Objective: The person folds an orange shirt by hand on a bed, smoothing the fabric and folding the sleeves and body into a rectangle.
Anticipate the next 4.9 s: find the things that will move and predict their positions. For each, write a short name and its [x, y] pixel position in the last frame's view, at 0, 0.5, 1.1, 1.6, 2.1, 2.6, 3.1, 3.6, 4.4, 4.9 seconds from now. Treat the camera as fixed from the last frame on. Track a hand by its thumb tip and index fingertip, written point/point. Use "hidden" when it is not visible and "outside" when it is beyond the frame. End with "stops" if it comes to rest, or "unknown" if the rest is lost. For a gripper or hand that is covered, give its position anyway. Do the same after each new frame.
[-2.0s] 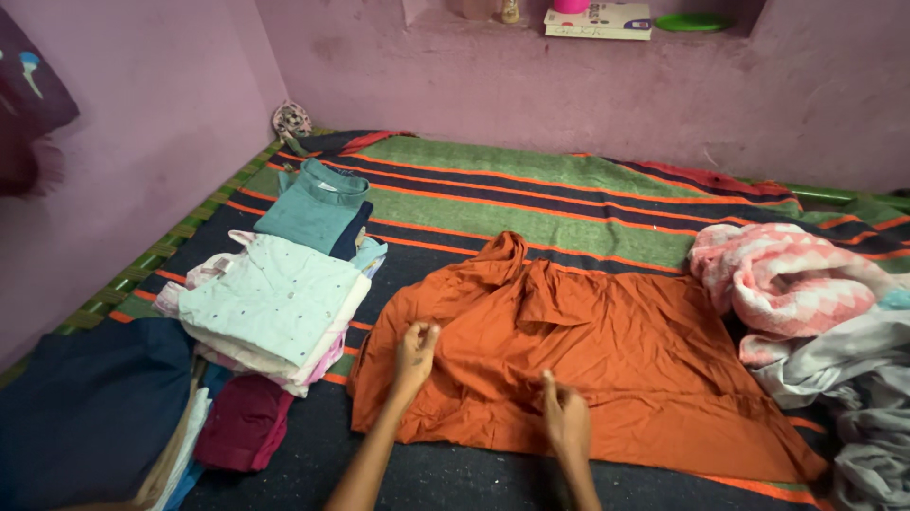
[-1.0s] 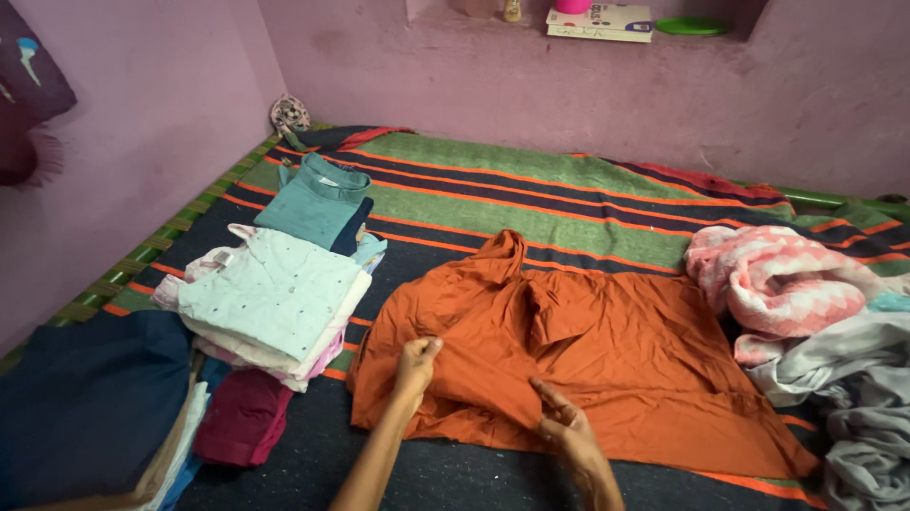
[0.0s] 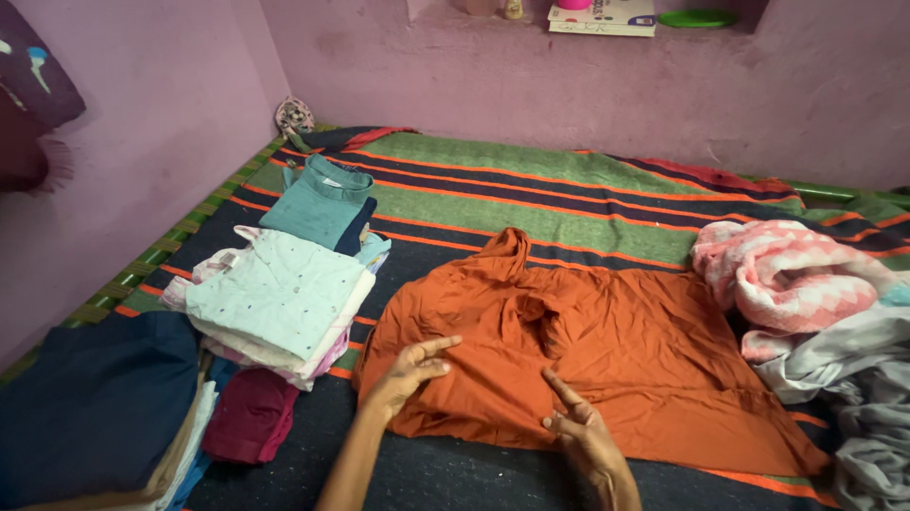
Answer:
left hand: [450, 371]/[460, 341] [445, 376]/[468, 365] [453, 360]/[460, 349] [441, 393]/[467, 367] [449, 369]/[463, 358] [461, 378]/[465, 365] [473, 381]/[458, 348] [466, 369]/[459, 344] [468, 388]/[473, 371] [474, 372]/[474, 371]
right hand: [544, 424]/[545, 373] [544, 398]/[536, 388] [546, 396]/[542, 383] [530, 424]/[522, 395] [544, 401]/[542, 369] [544, 401]/[548, 388] [538, 402]/[550, 382] [545, 406]/[544, 386] [539, 416]/[536, 391] [531, 406]/[527, 406]

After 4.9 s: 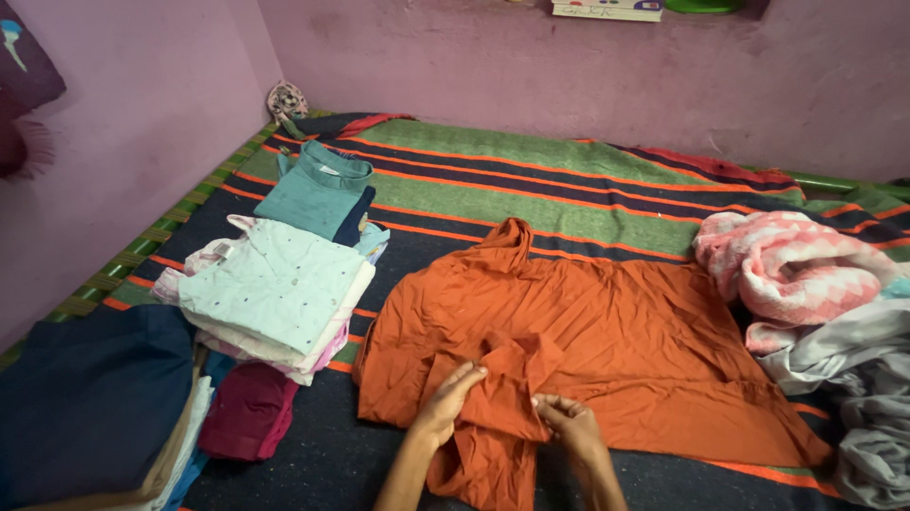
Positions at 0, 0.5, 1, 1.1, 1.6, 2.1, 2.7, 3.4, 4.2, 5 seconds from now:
left hand: [478, 367]/[478, 366] [508, 389]/[507, 369] [518, 400]/[496, 387] [520, 398]/[497, 386] [512, 382]/[491, 388] [472, 355]/[464, 371] [452, 360]/[465, 361] [456, 352]/[466, 349] [472, 350]/[473, 332] [476, 365]/[479, 349]
right hand: [536, 401]/[532, 401] [540, 398]/[528, 393] [533, 397]/[531, 403] [531, 396]/[531, 399] [551, 391]/[546, 395] [550, 390]/[559, 379] [544, 393]/[551, 360] [536, 404]/[529, 375] stops

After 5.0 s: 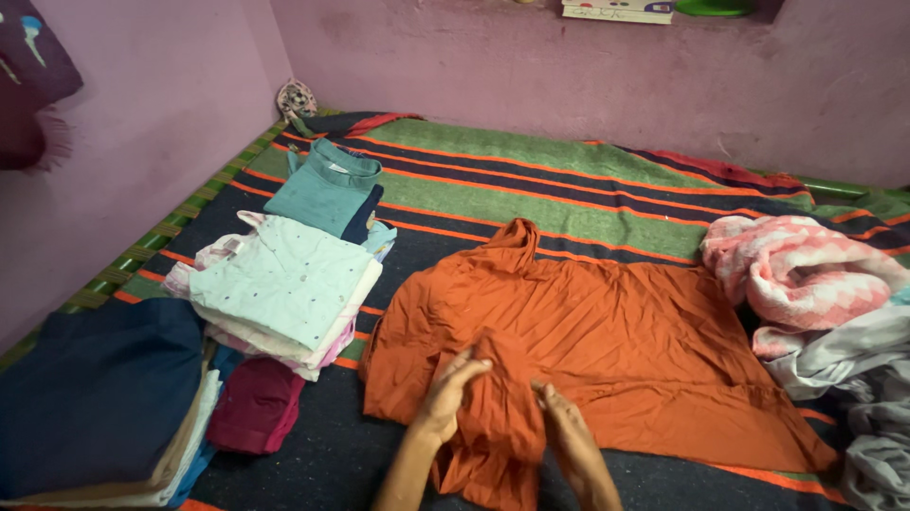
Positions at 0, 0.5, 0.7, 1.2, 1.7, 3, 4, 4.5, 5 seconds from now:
left hand: [482, 363]/[485, 347] [503, 369]/[500, 380] [519, 366]/[497, 383] [539, 394]/[534, 381] [419, 333]/[445, 329] [433, 353]/[419, 340] [424, 358]/[404, 344] [419, 351]/[407, 344] [479, 381]/[474, 374]
right hand: [546, 384]/[529, 378] [553, 387]/[554, 393] [551, 387]/[564, 405] [530, 413]/[526, 408] [554, 230]/[545, 228] [564, 359]/[573, 353] [452, 427]/[481, 377] [673, 436]/[698, 403] [529, 316]/[573, 291]

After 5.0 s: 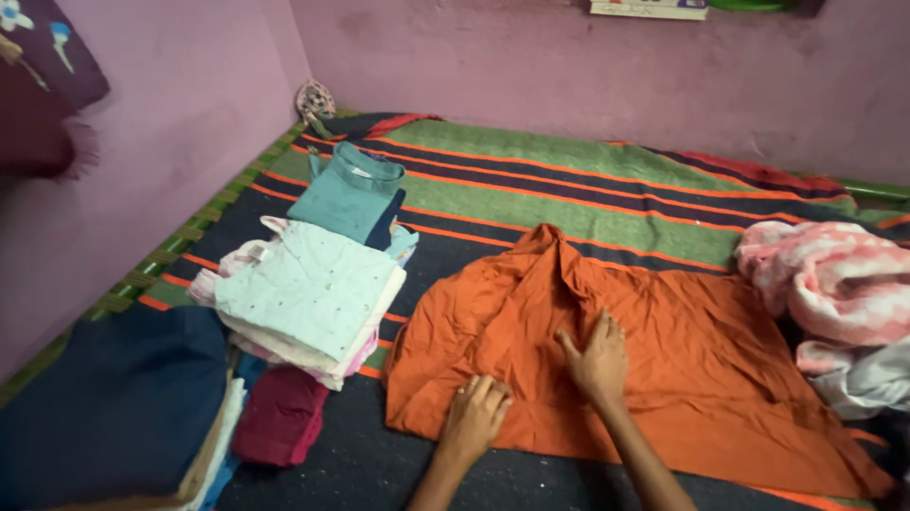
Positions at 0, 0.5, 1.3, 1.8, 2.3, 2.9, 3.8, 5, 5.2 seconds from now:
left hand: [510, 399]/[504, 392] [522, 404]/[515, 362] [489, 396]/[492, 372] [501, 365]/[497, 353] [488, 376]/[483, 343] [491, 351]/[478, 329] [492, 340]/[477, 326] [467, 477]/[491, 443] [461, 509]/[497, 488]
right hand: [561, 332]/[609, 307] [752, 231]/[755, 218] [606, 500]/[600, 480] [571, 364]/[585, 360] [580, 366]/[587, 360] [577, 372]/[581, 365] [571, 381]/[580, 361] outside/[562, 489] outside

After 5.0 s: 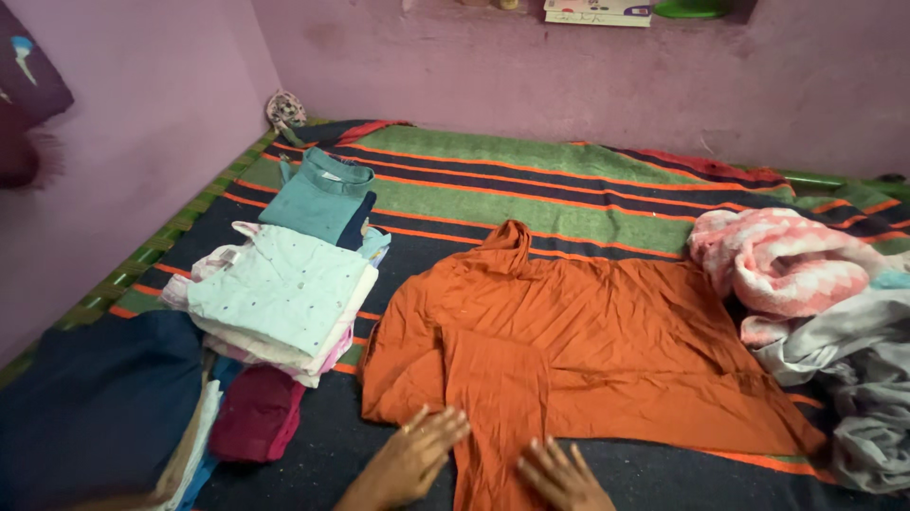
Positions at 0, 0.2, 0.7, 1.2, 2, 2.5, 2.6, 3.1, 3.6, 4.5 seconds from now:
left hand: [440, 450]/[460, 416] [435, 479]/[468, 458] [457, 470]/[473, 438] [450, 382]/[443, 398] [459, 398]/[450, 397] [454, 384]/[442, 396] [453, 382]/[444, 398] [459, 386]/[450, 380] [455, 390]/[444, 371] [467, 364]/[447, 333]
right hand: [529, 505]/[528, 455] outside/[524, 488] [549, 493]/[512, 461] [540, 390]/[529, 387] [559, 442]/[530, 399] [541, 325]/[533, 320] [527, 308]/[538, 303] [528, 390]/[548, 376] [535, 397]/[540, 389] [531, 360]/[545, 332]

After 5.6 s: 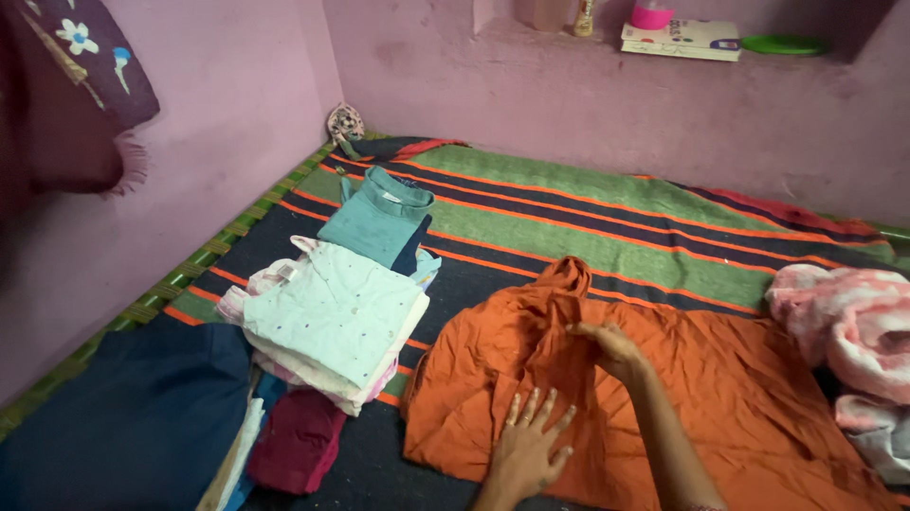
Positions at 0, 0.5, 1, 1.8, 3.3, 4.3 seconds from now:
orange shirt: [626, 405] [638, 421] [645, 420] [640, 416] [649, 443] [646, 484]
left hand: [572, 450]/[572, 407] [571, 463]/[569, 418] [539, 414]/[525, 386] [534, 426]/[530, 390] outside [571, 457]/[567, 412]
right hand: [577, 327]/[571, 330] [583, 449]/[578, 432] [568, 500]/[568, 472] [532, 426]/[554, 389] outside [593, 466]/[598, 426]

